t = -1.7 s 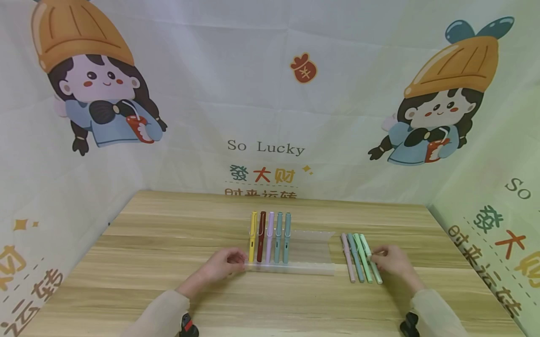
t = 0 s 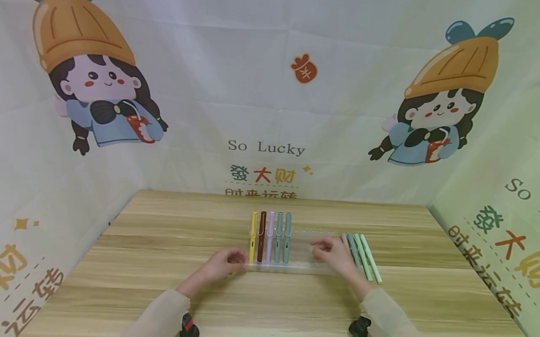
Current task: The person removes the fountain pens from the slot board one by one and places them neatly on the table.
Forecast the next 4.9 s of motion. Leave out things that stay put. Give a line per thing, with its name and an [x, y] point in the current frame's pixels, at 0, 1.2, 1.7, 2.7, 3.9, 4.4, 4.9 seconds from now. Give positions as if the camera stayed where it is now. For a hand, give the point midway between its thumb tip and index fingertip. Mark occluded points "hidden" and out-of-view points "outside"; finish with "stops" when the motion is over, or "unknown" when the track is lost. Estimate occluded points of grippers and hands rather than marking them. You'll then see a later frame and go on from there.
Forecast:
gray-blue fountain pen: [287, 238] [287, 238] [288, 237] [292, 233] [326, 235] [341, 235] [358, 239]
right hand: [303, 241] [282, 238] [280, 240] [284, 231] [316, 232] [330, 231] [345, 234]

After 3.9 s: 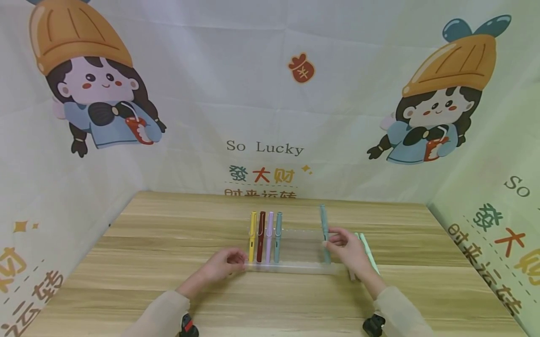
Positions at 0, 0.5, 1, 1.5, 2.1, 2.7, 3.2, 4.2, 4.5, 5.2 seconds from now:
gray-blue fountain pen: [326, 234] [341, 234] [357, 238] [371, 243] [381, 251] [382, 258] [381, 259] [377, 257] stops
right hand: [316, 232] [329, 231] [345, 233] [357, 236] [368, 244] [368, 250] [367, 251] [364, 248] [358, 241] [320, 240]

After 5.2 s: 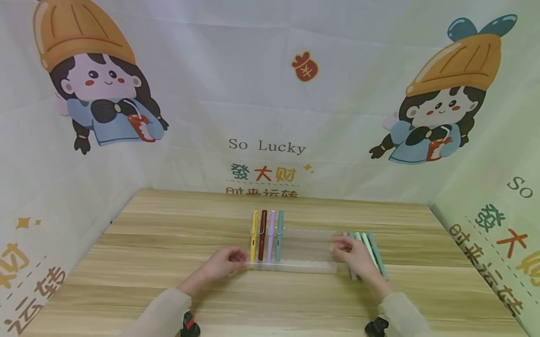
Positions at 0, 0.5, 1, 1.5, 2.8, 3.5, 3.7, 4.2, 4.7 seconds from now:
gray-blue fountain pen: [279, 236] [279, 236] [279, 236] [279, 236] [280, 236] [288, 230] [296, 230] [319, 233] [338, 236]
right hand: [321, 240] [305, 238] [289, 236] [279, 236] [274, 235] [281, 227] [289, 227] [309, 230] [327, 231]

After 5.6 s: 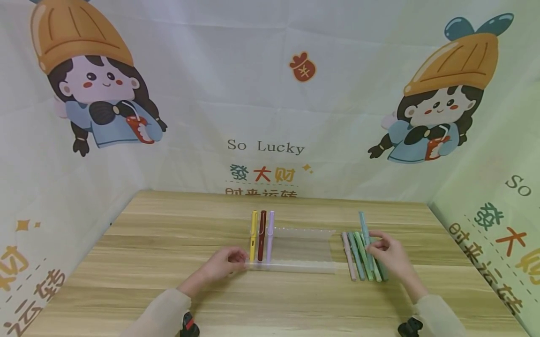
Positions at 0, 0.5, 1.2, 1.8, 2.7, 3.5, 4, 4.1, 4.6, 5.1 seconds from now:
gray-blue fountain pen: [367, 242] [380, 246] [388, 254] [387, 258] stops
right hand: [355, 235] [367, 239] [375, 247] [374, 250] [372, 249] [351, 241] [324, 241] [319, 241] [299, 239] [284, 237]

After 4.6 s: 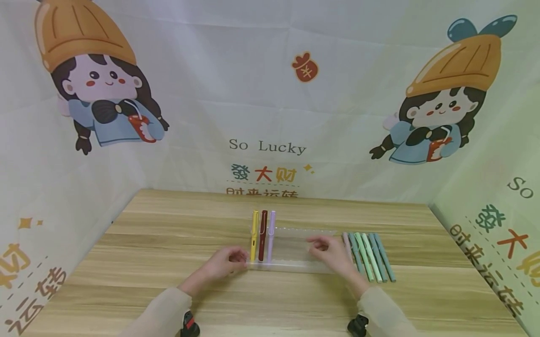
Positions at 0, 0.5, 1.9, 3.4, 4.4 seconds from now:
lilac fountain pen: [272, 236] [272, 236] [271, 236] [289, 230] [327, 229]
right hand: [300, 239] [285, 237] [266, 237] [282, 228] [316, 227]

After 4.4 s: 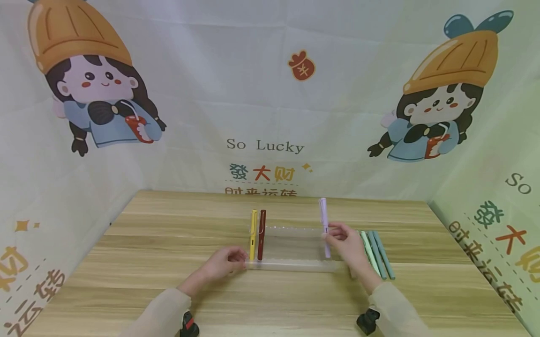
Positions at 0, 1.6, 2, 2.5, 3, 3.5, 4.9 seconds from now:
lilac fountain pen: [326, 227] [388, 242] [393, 247] [394, 252] stops
right hand: [315, 226] [373, 238] [378, 243] [380, 248] [379, 247] [378, 248] [346, 240]

